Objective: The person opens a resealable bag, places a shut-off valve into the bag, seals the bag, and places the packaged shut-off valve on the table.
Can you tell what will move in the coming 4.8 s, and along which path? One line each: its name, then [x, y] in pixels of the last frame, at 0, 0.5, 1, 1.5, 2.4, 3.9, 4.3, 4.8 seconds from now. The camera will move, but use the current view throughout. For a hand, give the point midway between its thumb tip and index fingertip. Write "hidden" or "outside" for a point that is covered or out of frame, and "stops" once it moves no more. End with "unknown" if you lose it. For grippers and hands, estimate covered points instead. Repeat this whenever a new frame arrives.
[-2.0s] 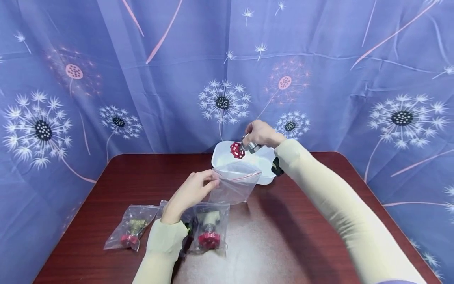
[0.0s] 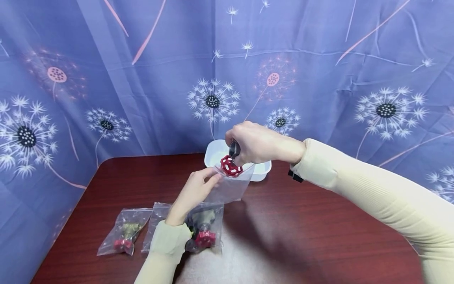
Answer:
silver shut-off valve with red handwheel: [233, 159] [234, 159] [236, 169] [235, 164] [232, 173] [245, 193] [244, 195] [241, 203]
clear resealable plastic bag: [231, 184] [230, 185] [227, 184] [229, 184] [229, 190] [240, 196] stops
left hand: [225, 177] [225, 174] [224, 173] [228, 171] [235, 173] [245, 174] [240, 173] [235, 173]
right hand: [239, 157] [240, 157] [243, 163] [240, 161] [237, 170] [246, 177] [244, 181] [257, 181]

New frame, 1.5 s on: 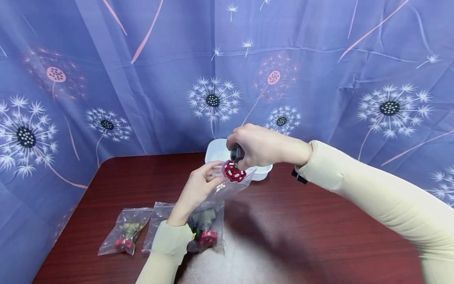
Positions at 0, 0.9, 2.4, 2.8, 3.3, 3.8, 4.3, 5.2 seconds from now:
silver shut-off valve with red handwheel: [236, 163] [233, 173] [245, 193] [245, 195] [242, 203] [240, 203] [248, 200] [260, 201]
clear resealable plastic bag: [230, 184] [230, 190] [241, 196] [240, 195] [242, 196] [241, 196] [244, 193] [253, 193]
left hand: [229, 171] [235, 173] [245, 174] [241, 173] [236, 172] [235, 171] [231, 169] [233, 176]
right hand: [240, 161] [238, 170] [246, 177] [245, 181] [257, 181] [265, 192] [269, 181] [274, 174]

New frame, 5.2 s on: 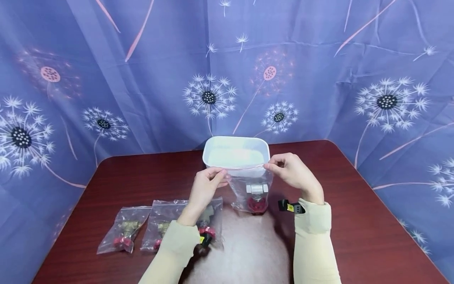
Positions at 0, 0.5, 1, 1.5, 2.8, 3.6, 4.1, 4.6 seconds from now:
left hand: [230, 172] [233, 175] [237, 177] stops
right hand: [270, 170] [269, 164] [257, 169] [247, 173] [240, 178] [242, 179] [242, 179] [246, 180]

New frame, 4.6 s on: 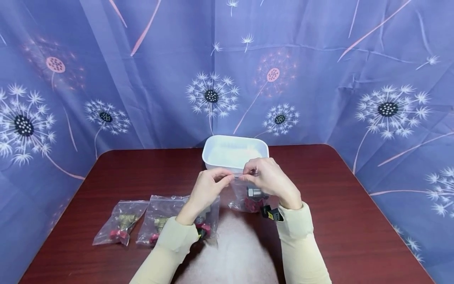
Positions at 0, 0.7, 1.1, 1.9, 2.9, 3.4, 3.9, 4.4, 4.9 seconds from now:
right hand: [244, 180] [244, 178] [244, 179] [245, 180] [249, 179] [252, 180] [255, 182] stops

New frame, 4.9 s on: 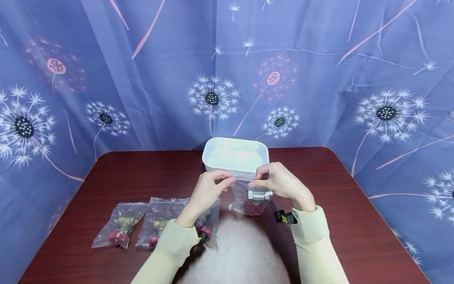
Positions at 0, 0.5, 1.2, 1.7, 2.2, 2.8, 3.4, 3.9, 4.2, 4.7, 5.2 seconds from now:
right hand: [256, 187] [258, 188] [261, 188] [262, 187] [254, 183] [265, 187] [268, 187] [273, 186] [272, 186] [275, 186] [278, 186]

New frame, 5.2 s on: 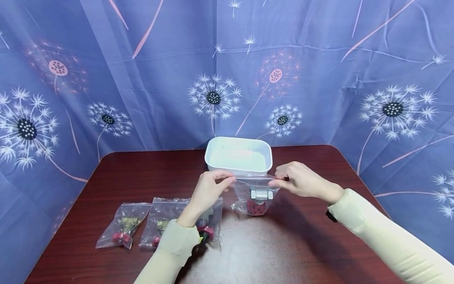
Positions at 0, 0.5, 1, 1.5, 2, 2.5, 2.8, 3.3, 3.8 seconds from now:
silver shut-off valve with red handwheel: [260, 200] [260, 200] [258, 200] [259, 201] [259, 200] [257, 204] [259, 210] [254, 222] [253, 225]
clear resealable plastic bag: [255, 195] [255, 195] [255, 195] [256, 195] [257, 196] [256, 198] [256, 201] [251, 213] [251, 219]
left hand: [238, 179] [238, 179] [238, 180] [239, 178] [247, 190] [246, 190] [245, 190] [239, 199] [235, 203]
right hand: [282, 185] [284, 185] [287, 184] [280, 192] [266, 198] [264, 204] [265, 205] [260, 214] [259, 215]

